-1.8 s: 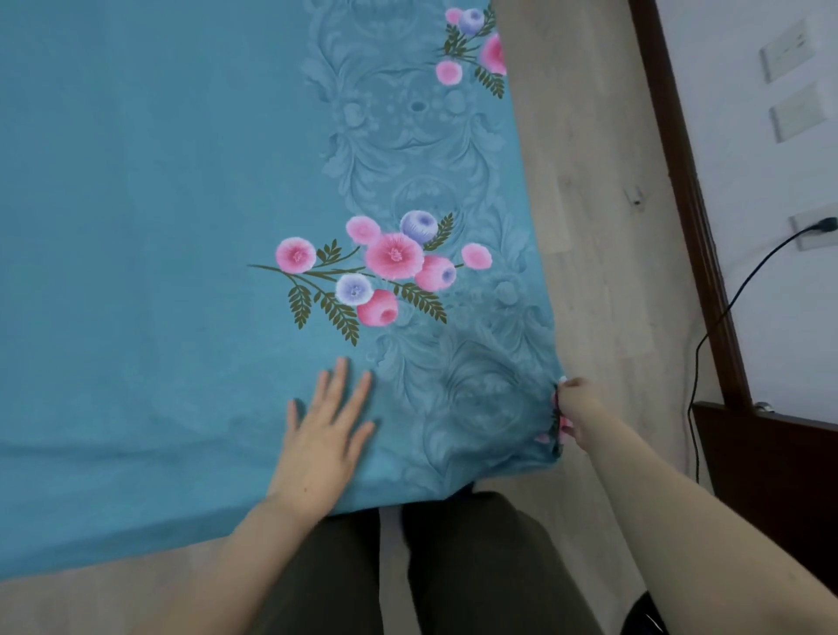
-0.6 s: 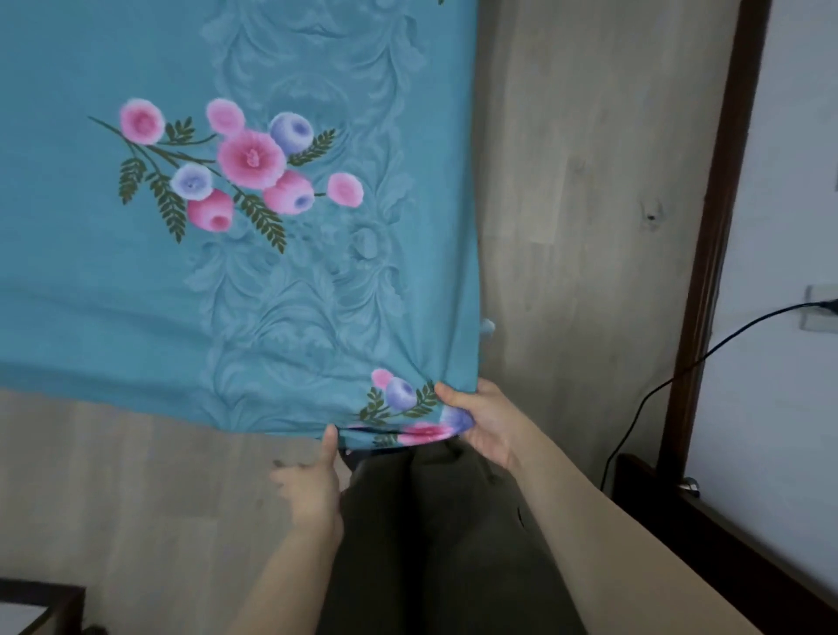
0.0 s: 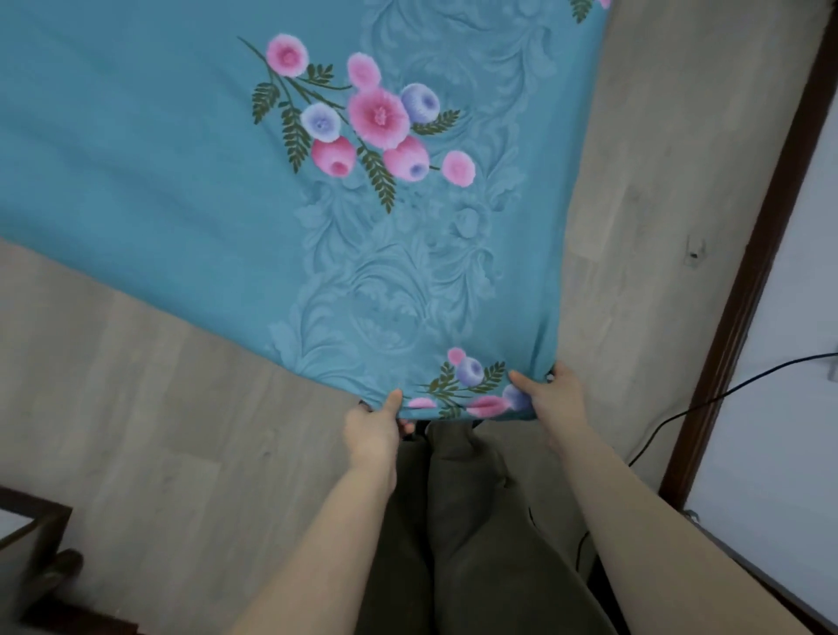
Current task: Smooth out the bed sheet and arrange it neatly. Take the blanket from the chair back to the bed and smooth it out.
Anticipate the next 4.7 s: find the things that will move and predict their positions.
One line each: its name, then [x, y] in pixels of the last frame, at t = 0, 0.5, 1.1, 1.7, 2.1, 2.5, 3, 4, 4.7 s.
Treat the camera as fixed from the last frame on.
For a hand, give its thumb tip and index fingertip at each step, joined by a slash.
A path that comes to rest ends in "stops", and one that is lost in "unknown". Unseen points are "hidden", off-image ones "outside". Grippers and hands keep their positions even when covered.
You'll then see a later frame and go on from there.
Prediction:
teal floral bed sheet: [308, 164] [235, 95] outside outside outside outside outside outside outside
left hand: [399, 396]/[401, 401] [340, 330]/[291, 295] [458, 315]/[403, 281] [642, 112]/[567, 97] [488, 11]/outside outside outside outside unknown
right hand: [509, 379]/[522, 371] [432, 285]/[424, 232] [467, 282]/[444, 227] [669, 21]/outside outside outside outside outside unknown

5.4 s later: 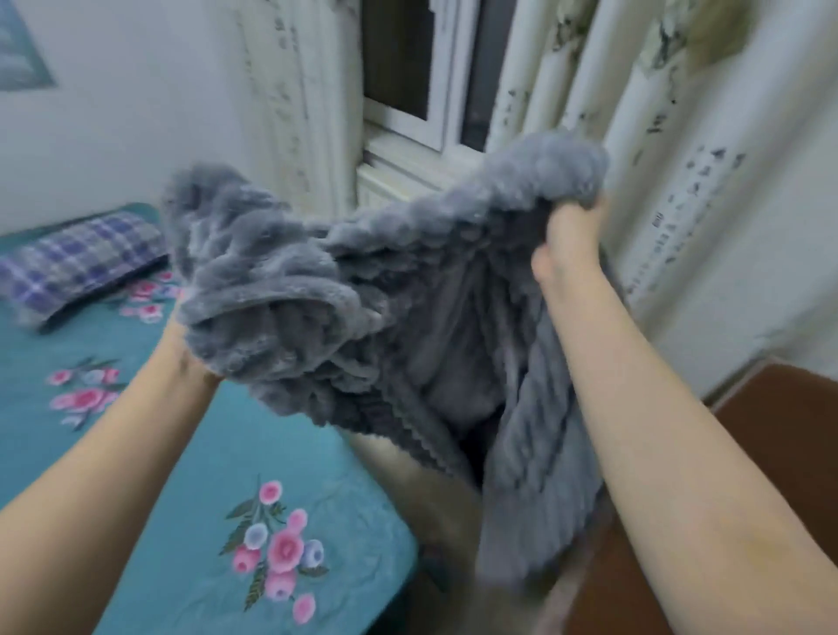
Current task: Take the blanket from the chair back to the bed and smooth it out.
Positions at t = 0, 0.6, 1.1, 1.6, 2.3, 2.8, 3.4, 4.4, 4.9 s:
gray ribbed plush blanket: hidden hidden [63, 536] [91, 519] outside [116, 525] [36, 515] [44, 487] [92, 517]

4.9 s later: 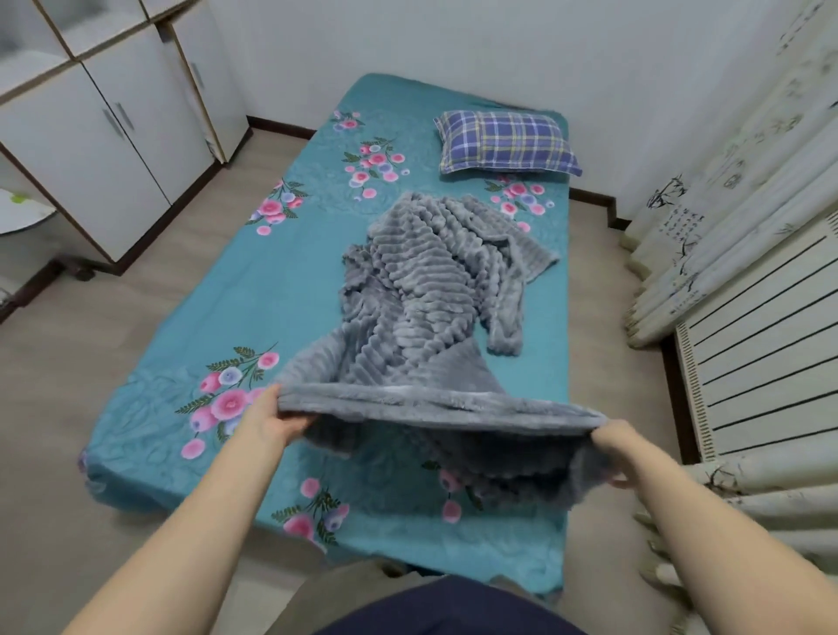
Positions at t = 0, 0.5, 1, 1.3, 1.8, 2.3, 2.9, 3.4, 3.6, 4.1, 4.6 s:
gray ribbed plush blanket: [432, 340] [394, 97] [379, 339] [373, 337] [352, 345] [361, 336] [369, 343] [392, 337] [429, 346] [508, 345] [528, 365]
left hand: [298, 380]/[309, 382] [64, 139]/[92, 124] [186, 465]/[182, 452] [116, 362]/[126, 348] [169, 464]/[185, 452] [431, 446]/[429, 446] [414, 485]/[439, 449] [432, 500]/[438, 455] [457, 552]/[462, 512] [597, 498]/[573, 482] [682, 504]/[667, 484]
right hand: [590, 444]/[586, 455] [697, 142]/[706, 142] [550, 459]/[534, 453] [511, 430]/[507, 426] [442, 442]/[450, 446] [408, 400]/[404, 384] [481, 408]/[474, 413] [539, 340]/[522, 344] [548, 349]/[540, 337] [624, 472]/[584, 482] [570, 418]/[559, 380]

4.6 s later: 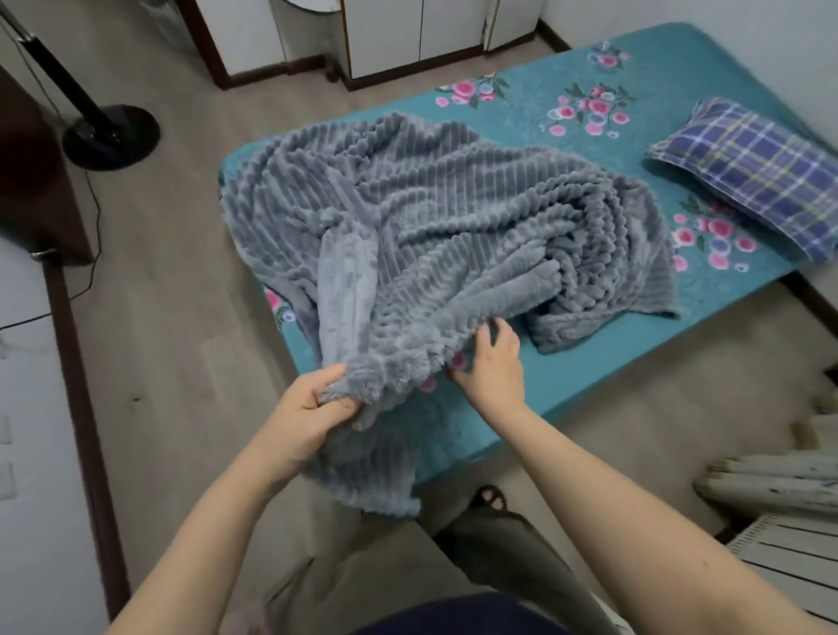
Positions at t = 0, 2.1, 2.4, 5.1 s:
gray ribbed plush blanket: [419, 249] hidden [503, 203] [808, 149]
left hand: [364, 396]/[384, 388] [548, 301]/[544, 304] [559, 262]/[551, 268] outside

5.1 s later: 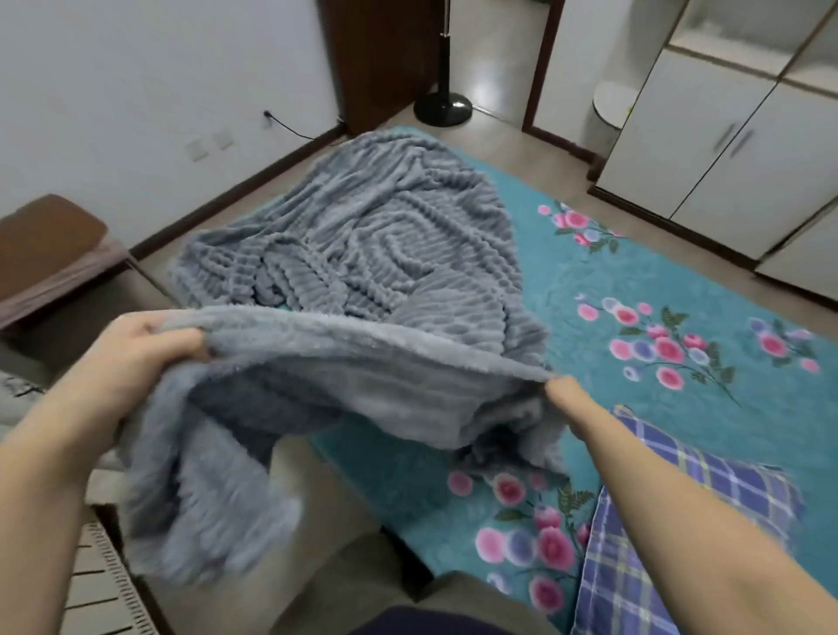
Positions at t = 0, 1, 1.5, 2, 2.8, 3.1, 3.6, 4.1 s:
gray ribbed plush blanket: [354, 308] [377, 300] [411, 284] [488, 278] [585, 356] [610, 362] [559, 358] [574, 382]
purple plaid pillow: [668, 537] [668, 537] [668, 537] [668, 537] [669, 598] [836, 584] outside outside
left hand: [207, 362]/[230, 333] [356, 329]/[366, 320] [401, 319]/[401, 317] [559, 437]/[528, 364] [602, 528]/[614, 520] [667, 554]/[674, 558] [697, 617]/[684, 594] outside
right hand: [548, 381]/[547, 383] [436, 473]/[444, 441] [562, 399]/[559, 402] outside [749, 600]/[735, 595] outside [677, 462]/[663, 456] outside

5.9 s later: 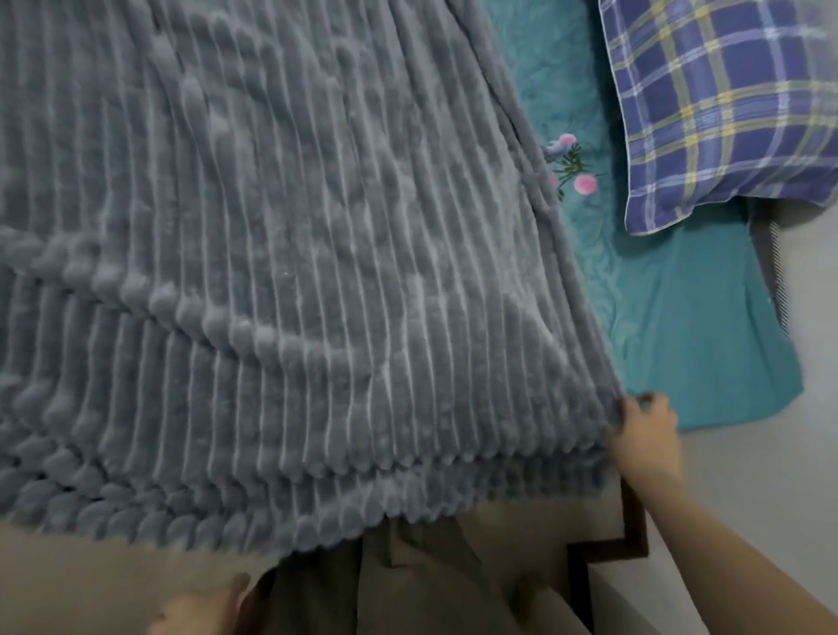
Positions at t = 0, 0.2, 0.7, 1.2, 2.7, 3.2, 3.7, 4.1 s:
gray ribbed plush blanket: [288, 262] [286, 248] [320, 227] [340, 217] [269, 250] [234, 244] [195, 235] [114, 227]
left hand: [184, 583]/[143, 579] [252, 432]/[195, 409] [265, 323]/[257, 323] [303, 272]/[292, 269] [196, 435]/[156, 398] [200, 446]/[151, 395] [202, 440]/[148, 392] [20, 464]/outside
right hand: [617, 434]/[624, 408] [576, 322]/[582, 303] [526, 210]/[541, 200] [615, 182]/[635, 168] [390, 341]/[372, 302] [375, 210]/[385, 201] [377, 177]/[392, 149] [196, 371]/[169, 344]

